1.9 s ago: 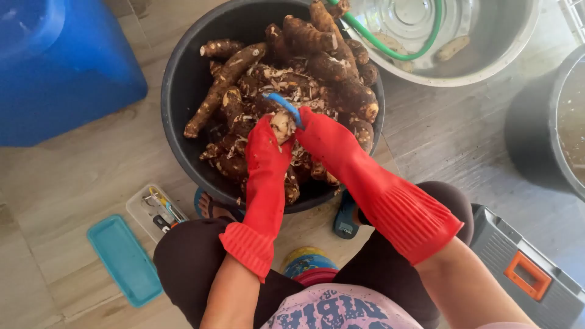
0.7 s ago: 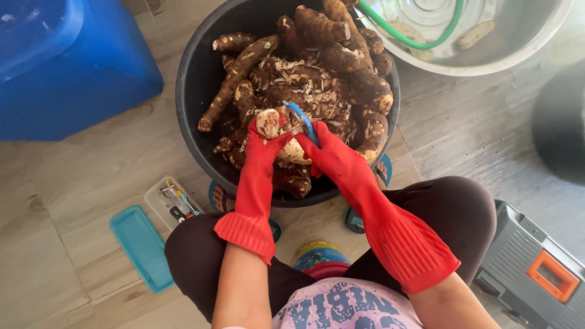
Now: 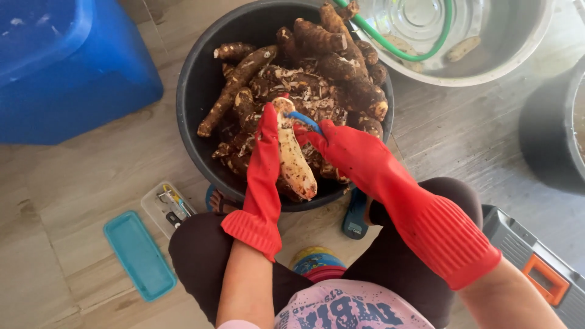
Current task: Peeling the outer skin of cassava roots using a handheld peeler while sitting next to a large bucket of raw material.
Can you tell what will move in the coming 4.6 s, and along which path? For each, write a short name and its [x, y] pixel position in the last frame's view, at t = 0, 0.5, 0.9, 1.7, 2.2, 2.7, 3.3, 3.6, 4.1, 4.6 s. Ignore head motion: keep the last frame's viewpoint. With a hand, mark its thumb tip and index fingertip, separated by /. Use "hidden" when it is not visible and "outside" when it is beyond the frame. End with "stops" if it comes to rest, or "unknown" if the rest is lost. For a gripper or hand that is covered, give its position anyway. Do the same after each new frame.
pale peeled cassava root: [291, 154] [295, 148] [299, 152] [296, 149] [295, 147] [295, 158] [301, 158] [299, 154] [293, 143] [285, 130]
blue handheld peeler: [308, 122] [308, 104] [312, 105] [313, 115] [324, 124] [332, 135] [318, 126] [328, 132] [330, 117] [324, 130]
left hand: [260, 105]/[297, 118] [276, 106]/[282, 108] [282, 108]/[296, 109] [266, 104]/[292, 106] [279, 114]/[288, 117] [288, 105]/[315, 140] [290, 109]/[326, 129] [283, 107]/[320, 129] [283, 101]/[292, 94] [274, 97]/[251, 96]
right hand: [321, 144]/[328, 133] [308, 115]/[318, 131] [312, 119]/[320, 133] [311, 128]/[327, 138] [332, 136]/[341, 135] [342, 148]/[348, 133] [322, 138]/[328, 142] [336, 143]/[342, 149] [329, 130]/[331, 144] [318, 144]/[327, 147]

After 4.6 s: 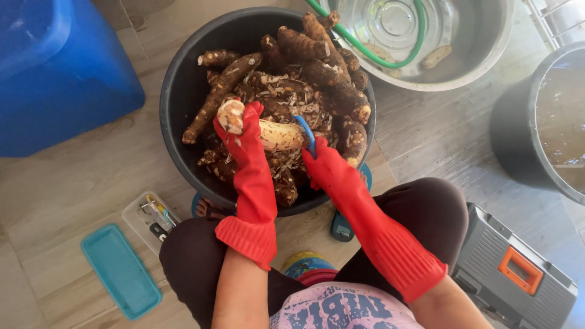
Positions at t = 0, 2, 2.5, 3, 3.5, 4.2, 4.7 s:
pale peeled cassava root: [271, 135] [270, 117] [267, 118] [269, 118] [271, 120] [270, 121] [264, 125]
blue handheld peeler: [309, 134] [302, 107] [307, 106] [314, 107] [300, 114] [300, 117] [293, 128]
left hand: [258, 103]/[236, 102] [261, 110]/[244, 100] [260, 112]/[240, 98] [271, 115]/[255, 99] [261, 109]/[254, 107] [250, 113]/[253, 112] [238, 114]/[254, 125]
right hand: [304, 149]/[313, 151] [297, 123]/[307, 129] [303, 126]/[304, 129] [309, 118]/[317, 128] [299, 137]/[309, 136] [292, 137]/[303, 137] [289, 147]/[299, 145]

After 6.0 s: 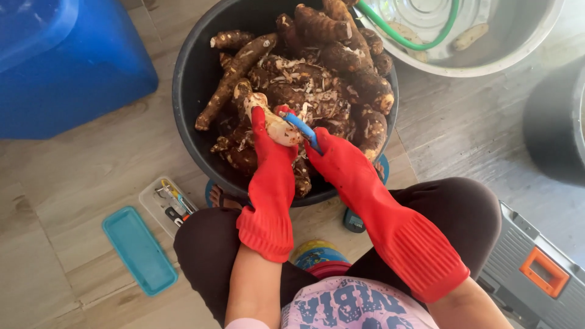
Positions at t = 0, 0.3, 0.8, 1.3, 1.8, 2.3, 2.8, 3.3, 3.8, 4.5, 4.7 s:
pale peeled cassava root: [273, 124] [269, 120] [267, 120] [270, 119] [269, 118] [285, 123] [276, 126] [274, 128] [273, 126] [281, 126] [285, 126]
blue handheld peeler: [304, 130] [304, 133] [298, 133] [301, 131] [316, 126] [325, 134] [327, 111] [310, 122] [309, 123] [307, 129] [297, 148]
left hand: [255, 119]/[279, 109] [253, 109]/[268, 107] [253, 106]/[264, 107] [254, 106]/[258, 108] [252, 102]/[247, 106] [263, 105]/[277, 106] [258, 113]/[278, 111] [258, 112]/[265, 121] [261, 109]/[268, 122] [250, 118]/[272, 115] [252, 118]/[275, 112]
right hand: [302, 147]/[316, 148] [302, 149]/[314, 152] [301, 151]/[314, 149] [305, 150]/[318, 150] [309, 144]/[317, 152] [312, 143]/[323, 153] [316, 130]/[327, 135] [309, 138]/[320, 143] [303, 141]/[316, 143] [306, 137]/[313, 132] [304, 151]/[303, 146]

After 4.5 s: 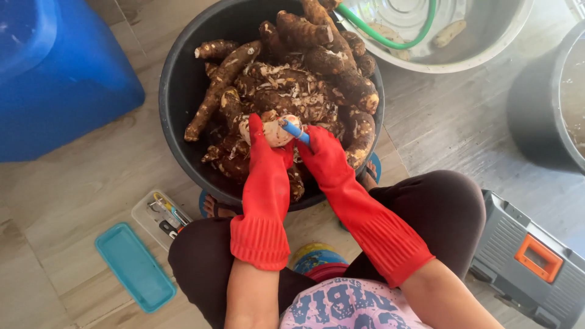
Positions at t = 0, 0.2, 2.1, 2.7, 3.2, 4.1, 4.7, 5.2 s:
pale peeled cassava root: [271, 132] [275, 131] [287, 134] [278, 135] [292, 150] [301, 144] [308, 149] [298, 145]
blue handheld peeler: [297, 133] [289, 152] [322, 66] [279, 108] [297, 93] [325, 145] [312, 165] [363, 130]
left hand: [240, 125]/[262, 121] [241, 125]/[264, 118] [269, 122]/[289, 124] [274, 145]/[271, 125] [304, 148]/[294, 118] [294, 123]/[300, 119] [304, 155]/[298, 150] [306, 171]/[295, 150]
right hand: [297, 140]/[303, 135] [296, 155]/[295, 150] [306, 80]/[309, 85] [287, 118]/[286, 108] [293, 109]/[288, 111] [303, 124]/[306, 127] [295, 171]/[297, 164] [343, 128]/[343, 124]

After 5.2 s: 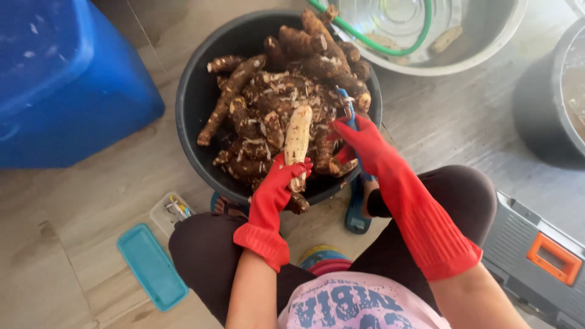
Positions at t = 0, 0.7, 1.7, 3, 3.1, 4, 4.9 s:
pale peeled cassava root: [297, 144] [262, 92] [269, 87] [260, 94] [264, 94] [271, 92] [284, 90]
blue handheld peeler: [352, 123] [271, 119] [281, 84] [290, 63] [289, 64] [283, 83] [331, 69]
left hand: [305, 168]/[295, 150] [276, 118]/[274, 103] [268, 115]/[249, 90] [278, 97]/[254, 86] [281, 99]/[257, 87] [288, 107]/[255, 81] [296, 117]/[275, 87]
right hand: [332, 122]/[334, 119] [276, 131]/[284, 121] [316, 115]/[310, 109] [285, 80]/[298, 82] [284, 83]/[294, 86] [291, 99]/[294, 94] [306, 48]/[305, 57]

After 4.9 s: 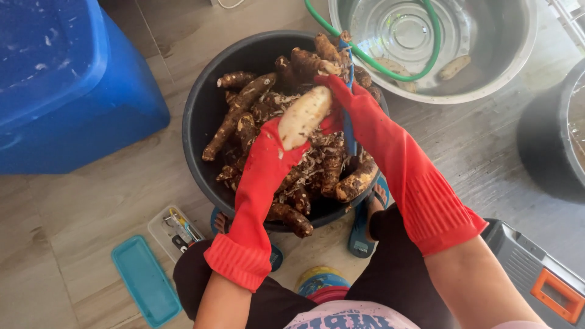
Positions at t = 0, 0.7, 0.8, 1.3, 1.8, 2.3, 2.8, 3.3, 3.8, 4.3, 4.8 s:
pale peeled cassava root: [301, 119] [288, 120] [289, 120] [290, 121] [290, 127] [286, 120] [305, 91] [341, 57] [436, 61] [457, 59] [457, 59]
blue handheld peeler: [349, 101] [300, 114] [302, 114] [293, 128] [292, 144] [346, 100] [353, 108] [377, 87] [468, 96] [494, 104] [422, 71]
left hand: [312, 147]/[292, 115] [298, 148]/[290, 124] [299, 150]/[291, 125] [301, 141]/[289, 116] [298, 154]/[283, 128] [260, 107]/[272, 108] [307, 84]/[284, 59] [345, 54]/[346, 17] [409, 42]/[396, 26] [311, 73]/[310, 61] [265, 118]/[260, 109]
right hand: [326, 80]/[323, 86] [304, 132]/[312, 127] [304, 134]/[311, 128] [301, 148]/[305, 136] [299, 159]/[304, 161] [322, 88]/[320, 87] [340, 86]/[330, 94] [377, 58]/[358, 60] [483, 64]/[482, 57] [495, 88]/[500, 89] [408, 57]/[412, 62]

